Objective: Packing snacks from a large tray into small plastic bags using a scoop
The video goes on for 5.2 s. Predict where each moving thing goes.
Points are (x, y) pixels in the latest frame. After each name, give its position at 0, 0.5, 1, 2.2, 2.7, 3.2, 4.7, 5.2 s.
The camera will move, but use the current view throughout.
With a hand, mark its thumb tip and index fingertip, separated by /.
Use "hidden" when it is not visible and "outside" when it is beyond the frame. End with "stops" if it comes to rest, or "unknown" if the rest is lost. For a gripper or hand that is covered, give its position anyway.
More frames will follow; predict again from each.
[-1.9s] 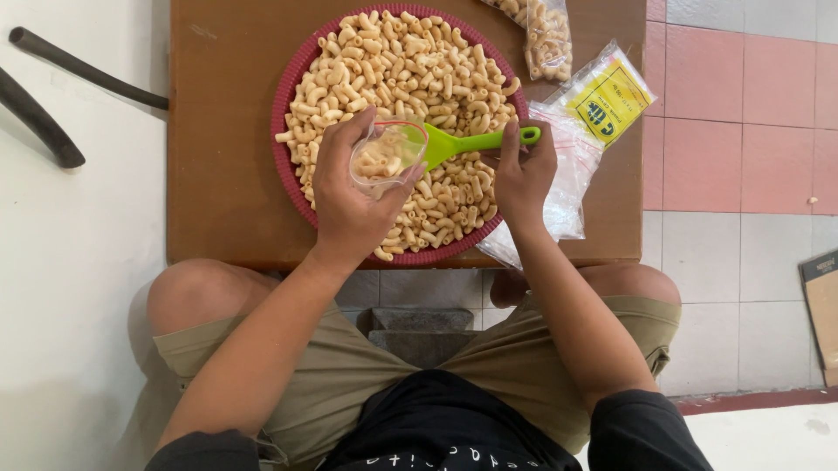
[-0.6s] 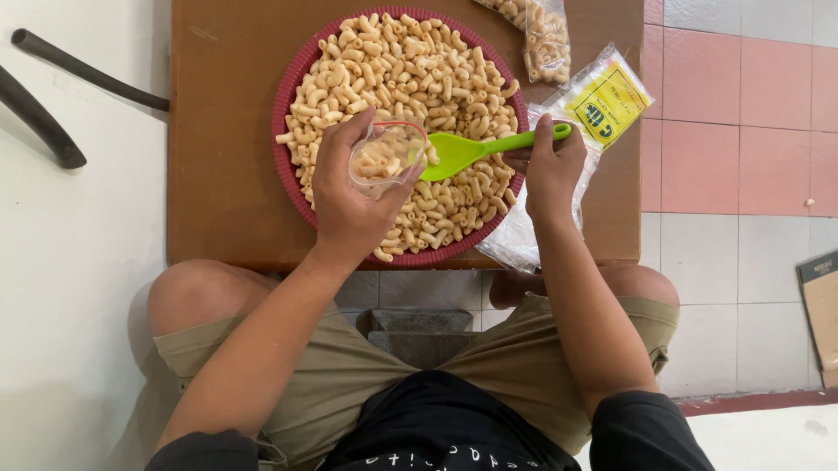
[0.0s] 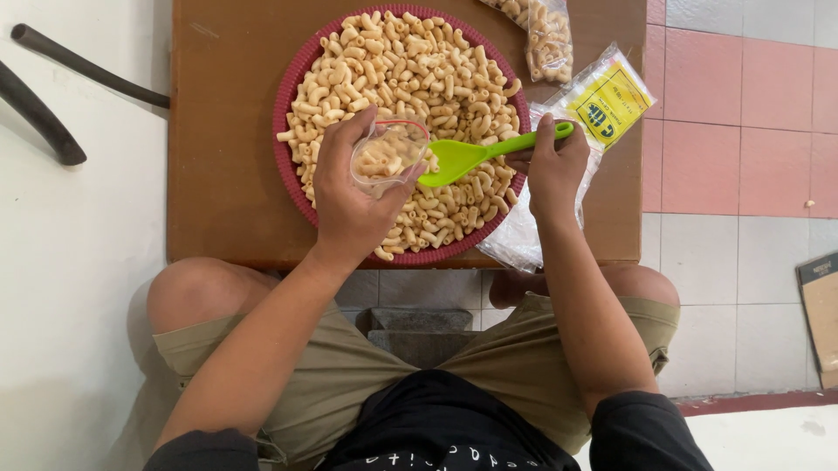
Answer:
green plastic scoop: (483, 153) (483, 156) (483, 152) (497, 131) (466, 145) (461, 143) (504, 117) (517, 137)
right hand: (552, 119)/(543, 125) (549, 119)/(540, 127) (547, 118)/(540, 124) (549, 119)/(553, 116) (511, 133)/(513, 128) (505, 134)/(508, 132) (591, 103)/(579, 106) (630, 186)/(633, 172)

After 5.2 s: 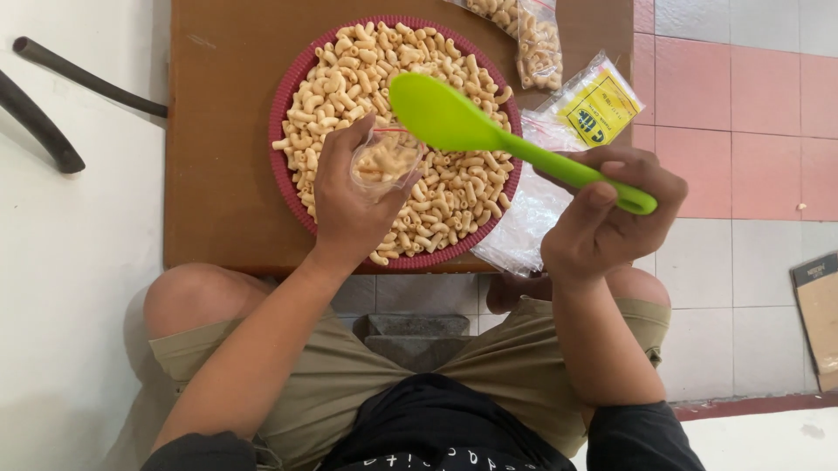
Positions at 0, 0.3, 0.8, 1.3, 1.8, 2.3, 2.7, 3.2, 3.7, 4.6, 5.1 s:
green plastic scoop: (504, 140) (508, 125) (468, 144) (461, 148) (485, 143) (505, 135) (511, 116) (464, 147) stops
left hand: (412, 170)/(371, 118) (413, 169)/(364, 117) (407, 166)/(355, 112) (407, 165)/(356, 113) (412, 168)/(360, 115) (418, 173)/(374, 122) (419, 174)/(370, 122) (412, 171)/(361, 116) (413, 169)/(362, 115) (407, 165)/(355, 113) (406, 166)/(355, 113)
right hand: (612, 185)/(616, 172) (574, 119)/(573, 117) (522, 126)/(522, 124) (517, 127)/(514, 126) (552, 118)/(544, 122) (620, 161)/(624, 148) (585, 126)/(585, 115) (515, 128)/(513, 127) (517, 128)/(514, 128) (514, 133)/(512, 130) (529, 127)/(522, 130)

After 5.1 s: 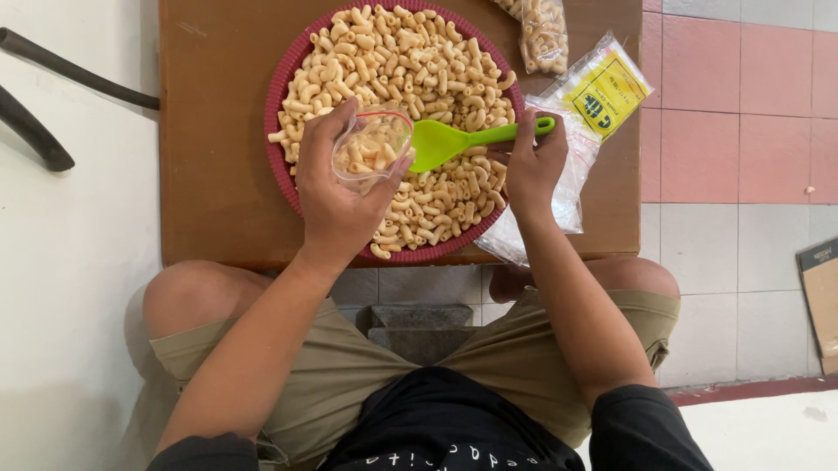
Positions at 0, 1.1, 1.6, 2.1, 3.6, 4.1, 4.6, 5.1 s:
green plastic scoop: (469, 139) (518, 119) (469, 127) (465, 127) (497, 145) (467, 134) (474, 127) (490, 126)
small clear zip bag of snacks: (371, 147) (371, 145) (363, 141) (366, 142) (390, 157) (367, 144) stops
left hand: (408, 157)/(353, 103) (403, 161)/(347, 97) (402, 156)/(340, 94) (405, 155)/(345, 97) (424, 169)/(375, 110) (407, 152)/(344, 98) (404, 154)/(340, 98) (409, 158)/(346, 101)
right hand: (535, 113)/(528, 116) (605, 100)/(602, 93) (527, 107)/(526, 105) (529, 109)/(524, 109) (595, 191)/(607, 180) (510, 117)/(512, 117) (532, 113)/(532, 112) (559, 108)/(554, 108)

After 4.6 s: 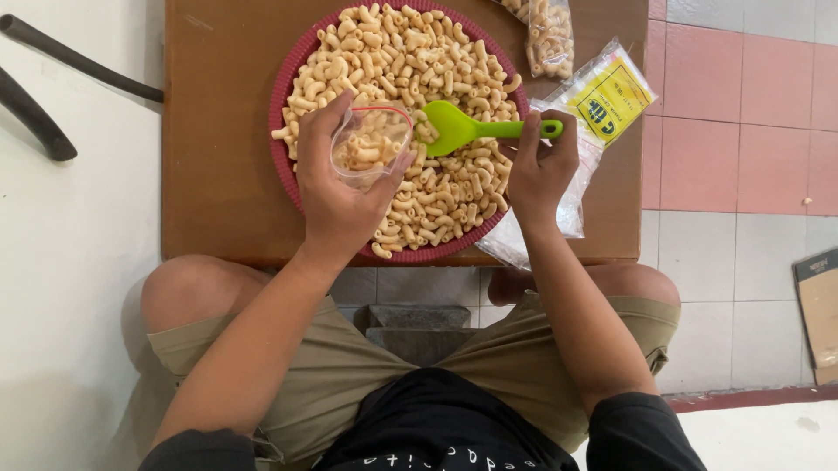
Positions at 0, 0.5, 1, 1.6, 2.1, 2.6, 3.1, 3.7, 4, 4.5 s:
green plastic scoop: (479, 130) (495, 129) (499, 131) (504, 141) (494, 128) (465, 142) (491, 132) (494, 135) (490, 131) (467, 138)
small clear zip bag of snacks: (371, 143) (376, 145) (379, 145) (389, 155) (374, 141) (372, 142) (382, 145) stops
left hand: (410, 154)/(348, 96) (415, 158)/(354, 99) (414, 160)/(359, 100) (423, 166)/(378, 107) (407, 152)/(358, 98) (404, 151)/(356, 97) (414, 161)/(367, 102) (417, 162)/(372, 105) (413, 159)/(368, 104) (412, 159)/(364, 100)
right hand: (538, 117)/(537, 116) (565, 112)/(559, 112) (575, 107)/(566, 111) (616, 185)/(621, 167) (540, 115)/(547, 119) (514, 122)/(518, 127) (552, 108)/(548, 119) (553, 106)/(554, 119) (548, 105)/(547, 116) (516, 116)/(519, 126)

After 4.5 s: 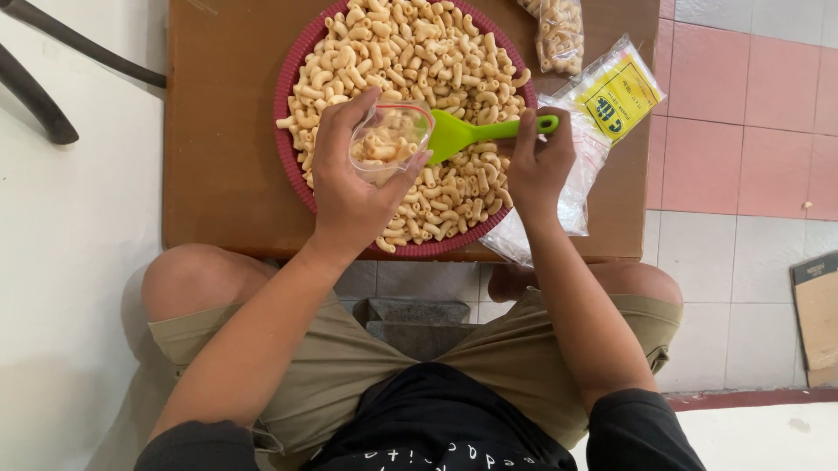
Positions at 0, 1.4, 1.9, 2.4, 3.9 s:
green plastic scoop: (475, 133) (463, 139) (469, 138) (519, 115) (483, 132)
small clear zip bag of snacks: (390, 139) (376, 129) (375, 130) (387, 137) (381, 135)
right hand: (526, 112)/(529, 122) (519, 122)/(520, 127) (530, 116)/(524, 127) (603, 98)/(588, 108) (549, 112)/(544, 114)

